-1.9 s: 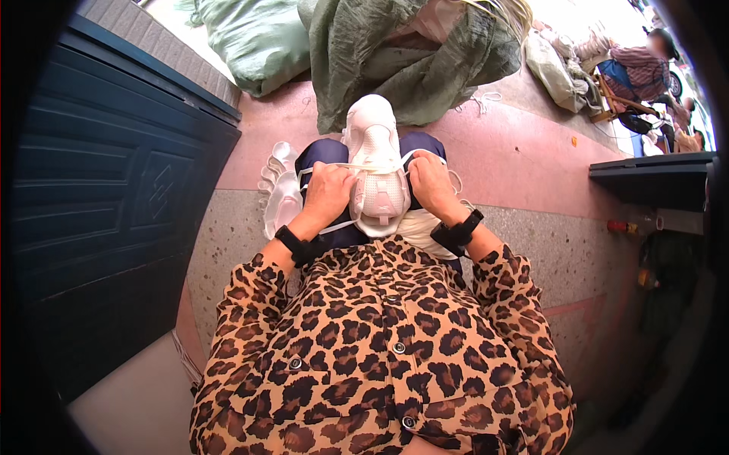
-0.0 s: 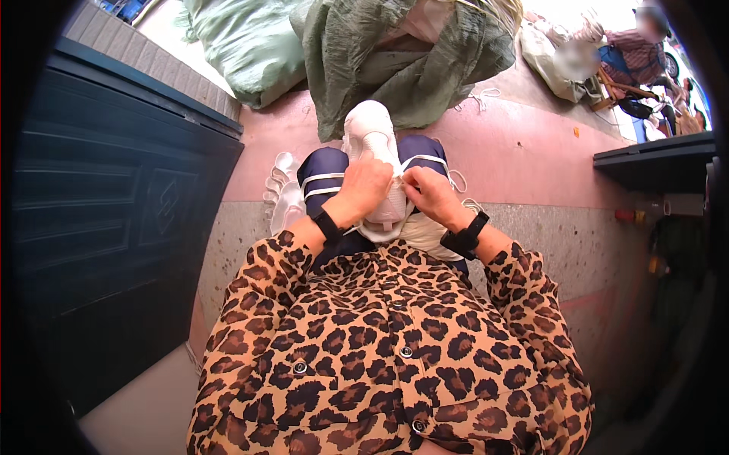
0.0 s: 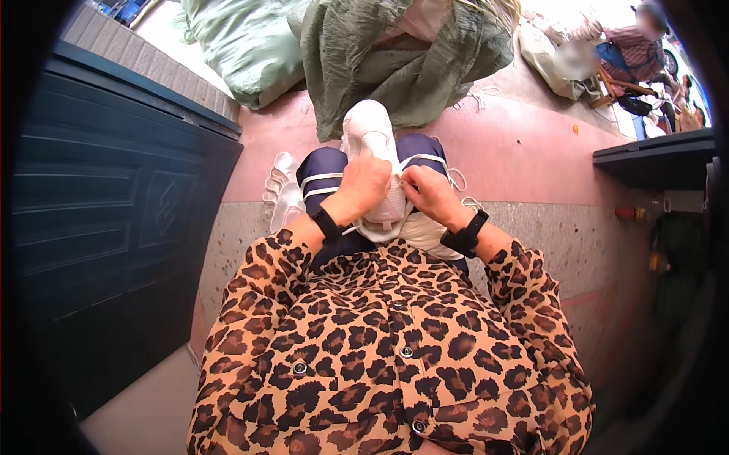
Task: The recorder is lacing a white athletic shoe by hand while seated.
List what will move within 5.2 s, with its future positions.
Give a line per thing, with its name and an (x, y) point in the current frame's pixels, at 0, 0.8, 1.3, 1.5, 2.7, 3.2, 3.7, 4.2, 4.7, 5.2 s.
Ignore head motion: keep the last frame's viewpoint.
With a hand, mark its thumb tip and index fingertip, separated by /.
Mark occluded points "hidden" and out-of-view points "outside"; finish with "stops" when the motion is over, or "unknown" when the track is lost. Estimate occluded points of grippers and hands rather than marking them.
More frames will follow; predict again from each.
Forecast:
white shoelace: (398, 174) (434, 176) (389, 175) (384, 176) (361, 182) (375, 180) (377, 179) (385, 183) (386, 178) (394, 176)
left hand: (387, 180)/(382, 173) (375, 154)/(375, 149) (347, 169)/(348, 152) (349, 169)/(348, 156) (184, 107)/(189, 122) (328, 160)/(332, 160) (363, 197)/(364, 192) (375, 191)/(375, 194) (376, 190)/(379, 178) (394, 189)/(385, 190)
right hand: (406, 185)/(407, 180) (681, 126)/(676, 133) (369, 192)/(368, 195) (366, 192)/(369, 192) (425, 165)/(424, 163) (403, 207)/(414, 207) (414, 199)/(423, 202) (399, 192)/(396, 174) (396, 191)/(393, 175) (411, 158)/(405, 165)

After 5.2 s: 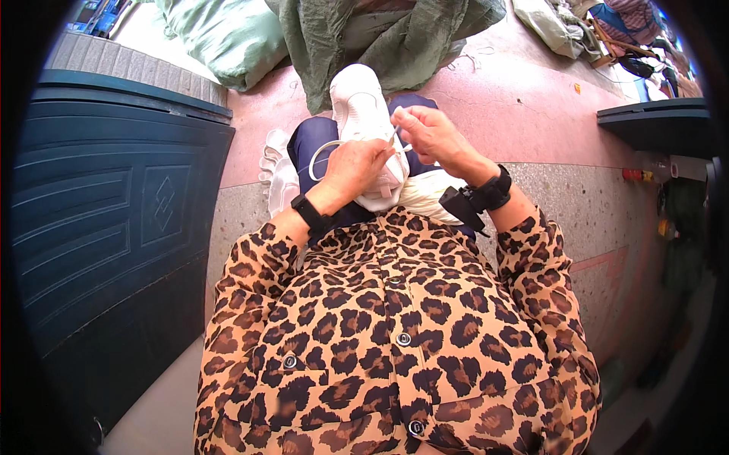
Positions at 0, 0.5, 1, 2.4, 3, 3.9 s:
white shoelace: (387, 139) (374, 165) (374, 163) (371, 150) (374, 156) (366, 152)
left hand: (389, 153)/(380, 155) (377, 182)/(376, 175) (378, 182)/(377, 176) (363, 156)/(362, 139) (187, 213)/(187, 211) (346, 165)/(347, 153)
right hand: (403, 118)/(398, 126) (392, 157)/(393, 153) (383, 155)/(383, 156) (383, 153)/(374, 143) (538, 158)/(540, 158) (394, 155)/(391, 149)

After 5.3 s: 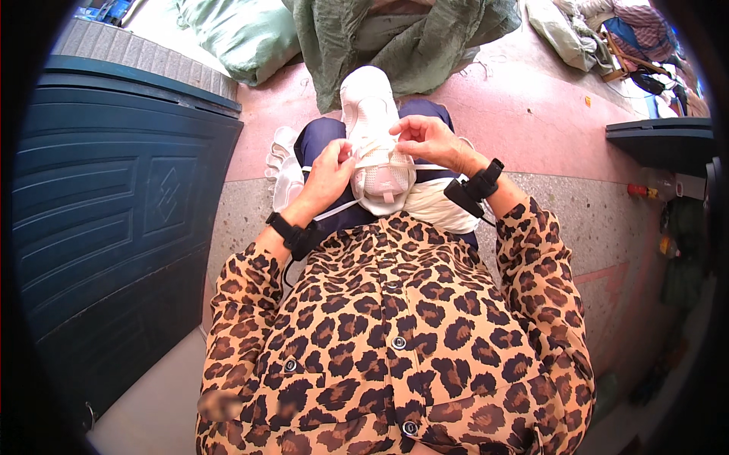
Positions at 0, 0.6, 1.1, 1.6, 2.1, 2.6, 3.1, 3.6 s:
left hand: (354, 153)/(353, 149) (334, 159)/(327, 154) (319, 170)/(319, 170) (158, 108)/(172, 101) (356, 166)/(356, 163) (346, 174)/(348, 172) (352, 170)/(346, 175) (364, 180)/(354, 171)
right hand: (398, 147)/(392, 138) (412, 157)/(418, 156) (458, 144)/(453, 131) (599, 108)/(590, 93) (423, 169)/(418, 168) (421, 159)/(420, 159) (413, 156)/(420, 155) (412, 166)/(420, 160)

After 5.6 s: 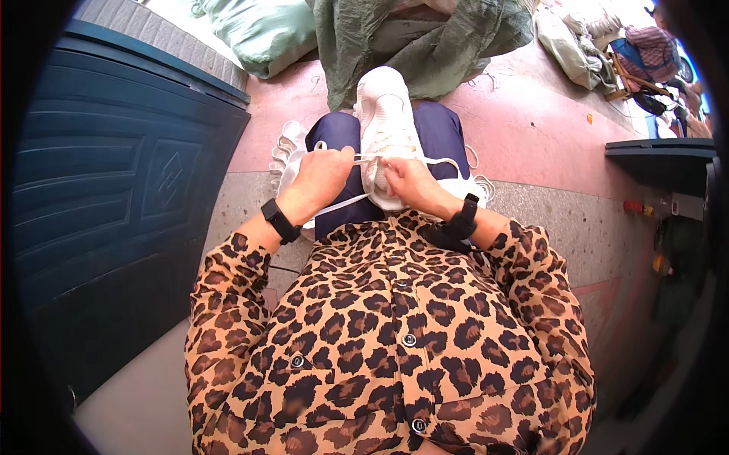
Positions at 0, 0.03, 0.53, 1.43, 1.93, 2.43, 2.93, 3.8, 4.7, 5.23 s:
white shoelace: (385, 152) (384, 153) (381, 154) (402, 136) (422, 144) (399, 156) (392, 156) (392, 154) (391, 153) (396, 148)
left hand: (342, 163)/(343, 161) (341, 164)/(342, 162) (340, 159)/(336, 155) (403, 105)/(405, 100) (350, 67)/(362, 72) (354, 162)/(358, 170) (346, 176)/(347, 171) (367, 177)/(367, 172) (375, 182)/(372, 180) (390, 158)/(390, 153)
right hand: (387, 174)/(383, 180) (387, 175)/(382, 179) (411, 164)/(414, 173) (561, 76)/(544, 78) (558, 65)/(541, 72) (441, 171)/(438, 171) (432, 159)/(433, 161) (426, 165)/(433, 166) (424, 173)/(425, 172) (411, 149)/(414, 148)

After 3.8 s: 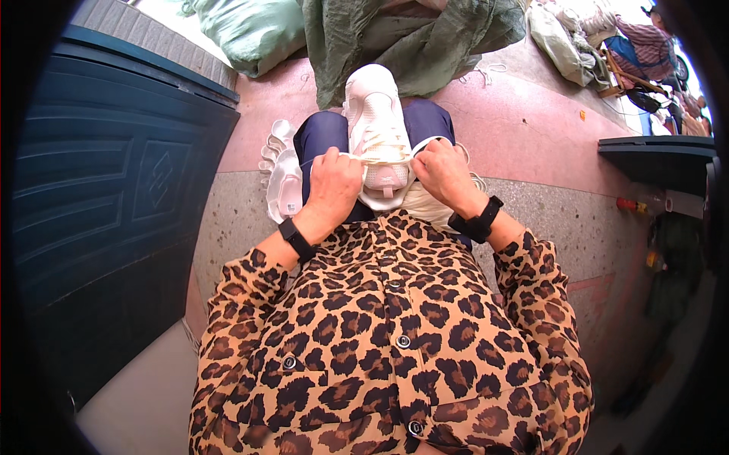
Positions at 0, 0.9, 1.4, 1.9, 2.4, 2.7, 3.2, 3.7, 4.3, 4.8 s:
white shoelace: (382, 155) (381, 154) (385, 150) (370, 140) (392, 171) (385, 162) (385, 162) (385, 162) hidden hidden
white athletic shoe upper: (286, 187) (286, 187) (286, 187) (293, 198) (298, 205) (275, 186) (323, 107) (370, 140) (386, 125) (368, 114)
left hand: (356, 178)/(356, 173) (365, 183)/(361, 180) (379, 159)/(380, 154) (390, 110)/(390, 110) (278, 195)/(275, 190) (250, 188)/(248, 197) (274, 137)/(283, 141) (269, 177)/(267, 196) (372, 185)/(376, 168) (361, 183)/(363, 160)
right hand: (416, 165)/(423, 166) (414, 173)/(415, 171) (401, 150)/(404, 148) (396, 106)/(394, 106) (457, 150)/(454, 144) (417, 134)/(416, 128) (290, 163)/(285, 152) (379, 173)/(367, 151) (424, 141)/(416, 130) (395, 146)/(379, 146)

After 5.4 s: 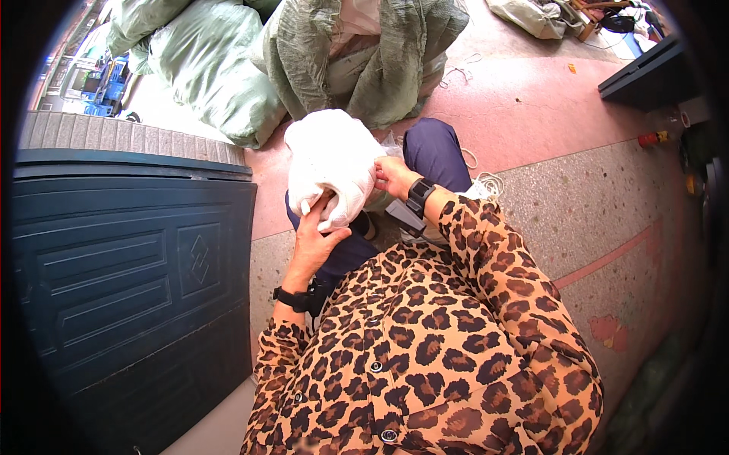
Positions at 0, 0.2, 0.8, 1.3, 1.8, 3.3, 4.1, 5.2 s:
white athletic shoe upper: (330, 166) (329, 164) (244, 158) (214, 167) (275, 165) hidden hidden hidden
stack of white shoe uppers: hidden hidden (327, 174) (327, 174) (327, 174) (348, 188) (338, 189) (338, 189)
white shoelace: hidden hidden hidden hidden hidden hidden (408, 215) (393, 195)
left hand: (348, 232)/(328, 196) (341, 229)/(325, 196) (233, 211)/(228, 193) (234, 211)/(220, 198) (300, 226)/(282, 202) (351, 210)/(338, 212) (395, 223)/(391, 218) (334, 217)/(338, 220)
right hand: (373, 160)/(369, 161) (373, 152)/(369, 156) (282, 119)/(282, 126) (218, 126)/(224, 129) (322, 130)/(309, 133) (390, 210)/(390, 183) (430, 220)/(426, 215) (446, 150)/(452, 149)

